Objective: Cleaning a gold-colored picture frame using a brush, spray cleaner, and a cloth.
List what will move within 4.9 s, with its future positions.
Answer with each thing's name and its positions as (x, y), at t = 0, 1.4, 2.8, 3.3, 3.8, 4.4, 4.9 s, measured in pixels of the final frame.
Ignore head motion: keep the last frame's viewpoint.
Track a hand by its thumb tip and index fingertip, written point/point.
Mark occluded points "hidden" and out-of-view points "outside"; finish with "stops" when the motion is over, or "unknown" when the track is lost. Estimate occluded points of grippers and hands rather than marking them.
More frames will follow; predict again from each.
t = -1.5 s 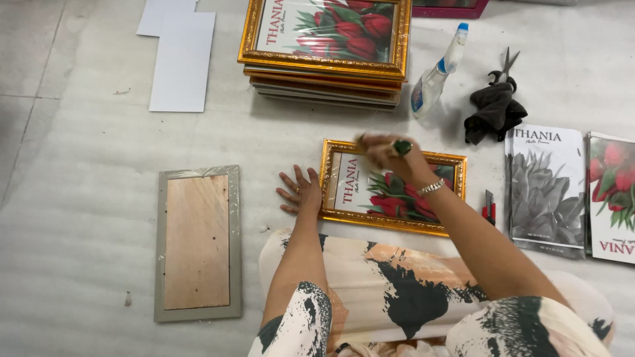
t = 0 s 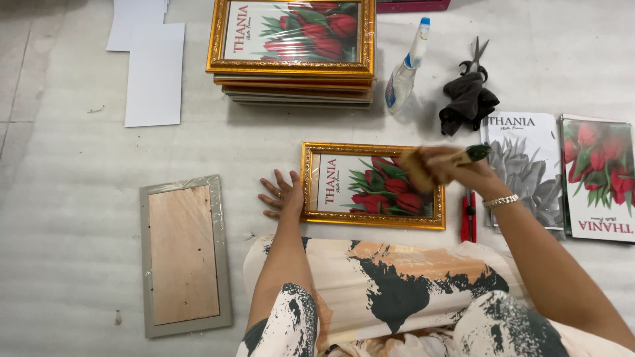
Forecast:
wooden paintbrush with green tip: (440, 163) (441, 141) (341, 134) (330, 124) (420, 151) (324, 158) (412, 192)
right hand: (430, 164)/(425, 157) (430, 140)/(427, 130) (320, 143)/(327, 135) (318, 130)/(318, 123) (406, 148)/(421, 141) (319, 165)/(318, 152) (403, 184)/(410, 173)

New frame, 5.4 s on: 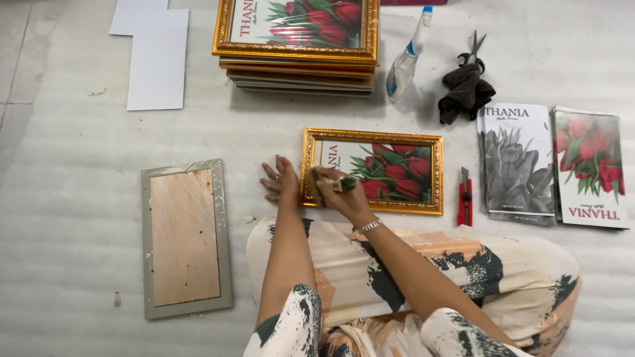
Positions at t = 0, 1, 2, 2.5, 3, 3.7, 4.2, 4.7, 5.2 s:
wooden paintbrush with green tip: (327, 184) (440, 90) (431, 75) stops
clear spray bottle with blue nozzle: (407, 61) (407, 61) (432, 75) (509, 188) (419, 180) (406, 61) (406, 67) stops
dark cleaning cloth: (465, 93) (465, 93) (465, 93) (465, 93) (465, 93) (465, 93) (467, 90) (427, 166) (390, 200)
left hand: (281, 155)/(272, 157) (278, 160)/(280, 161) (283, 159)/(281, 156) (285, 159)/(282, 156) (285, 159)/(282, 156) (284, 155)/(284, 154) (288, 155)/(286, 154) (375, 174)/(360, 143) (371, 185)/(360, 173)
right hand: (319, 184)/(318, 168) (426, 106)/(425, 97) (433, 52)/(447, 40) (438, 179)/(454, 169) (387, 172)/(390, 161) (408, 62)/(429, 29) (474, 95)/(478, 93) (459, 162)/(451, 157) (405, 193)/(399, 176)

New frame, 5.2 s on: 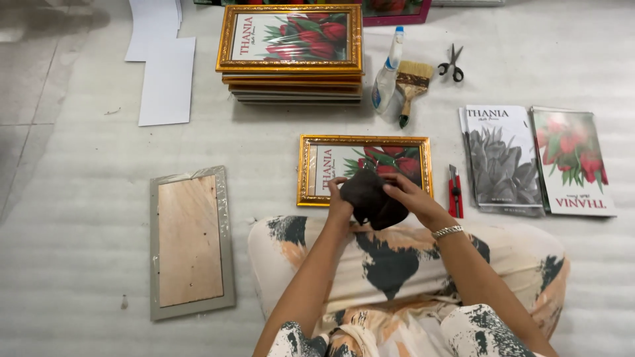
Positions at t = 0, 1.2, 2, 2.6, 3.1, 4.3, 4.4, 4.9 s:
dark cleaning cloth: (373, 198) (403, 172) (374, 203) (306, 194) (413, 189) (312, 173) (308, 162) (431, 161)
left hand: (357, 187)/(348, 177) (358, 240)/(343, 239) (292, 179)/(268, 176) (286, 176)/(270, 178) (292, 182)/(273, 177) stops
right hand: (385, 191)/(380, 177) (407, 185)/(411, 166) (386, 211)/(372, 206) (310, 217)/(298, 198) (416, 207)/(411, 190) (315, 192)/(303, 173) (312, 178)/(298, 165) (424, 178)/(426, 155)

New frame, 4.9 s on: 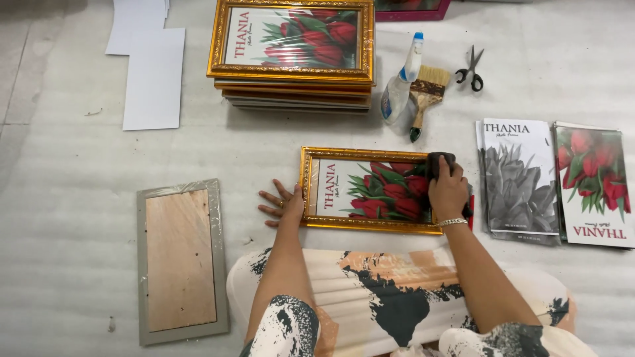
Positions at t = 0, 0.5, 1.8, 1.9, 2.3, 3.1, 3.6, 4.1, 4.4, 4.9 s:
dark cleaning cloth: (440, 166) (308, 153) (388, 173) (421, 175) (330, 170) (358, 177) (393, 200) (315, 203) (354, 205) (409, 207)
left hand: (294, 185)/(272, 183) (296, 185)/(274, 182) (296, 185)/(274, 182) (295, 185)/(274, 182) (295, 184)/(273, 181) (294, 183)/(272, 181) (294, 184)/(272, 181) (292, 183)/(270, 181) (293, 183)/(271, 180) (307, 210)/(294, 199)
right hand: (432, 182)/(434, 158) (308, 172)/(297, 151) (397, 193)/(381, 175) (418, 193)/(409, 172) (326, 194)/(322, 169) (350, 201)/(348, 176) (402, 218)/(391, 208) (325, 223)/(313, 211) (366, 222)/(352, 212) (408, 224)/(402, 211)

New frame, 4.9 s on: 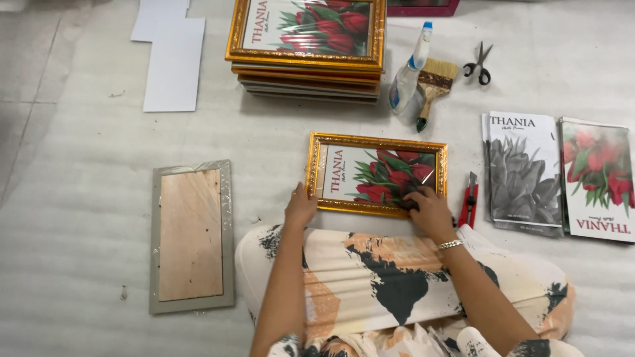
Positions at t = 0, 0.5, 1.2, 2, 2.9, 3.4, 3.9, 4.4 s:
dark cleaning cloth: (414, 195) (321, 186) (333, 179) (358, 173) (392, 160) (368, 155) (366, 155) (416, 177)
left hand: (314, 193)/(301, 183) (310, 181)/(301, 179) (301, 174)/(296, 170) (304, 173)/(305, 168) (308, 173)/(305, 168) (308, 173)/(306, 169) (302, 173)/(302, 171) (297, 172)/(294, 172)
right hand: (412, 212)/(406, 198) (330, 208)/(320, 193) (334, 200)/(328, 180) (356, 195)/(349, 173) (379, 173)/(385, 154) (372, 172)/(361, 154) (356, 173)/(358, 153) (413, 194)/(404, 171)

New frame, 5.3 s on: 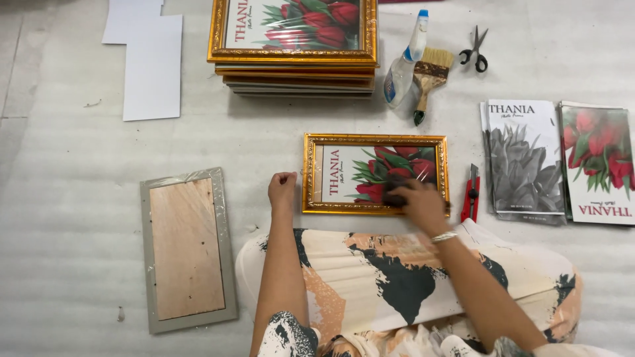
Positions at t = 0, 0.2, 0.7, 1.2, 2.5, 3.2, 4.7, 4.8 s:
dark cleaning cloth: (396, 191) (422, 194) (320, 193) (399, 181) (320, 152) (355, 153) (421, 188) (393, 191)
right hand: (405, 209)/(395, 195) (427, 210)/(419, 196) (334, 215)/(319, 200) (392, 199)/(390, 180) (329, 167)/(316, 153) (348, 174)/(348, 150) (420, 207)/(413, 190) (393, 210)/(385, 192)

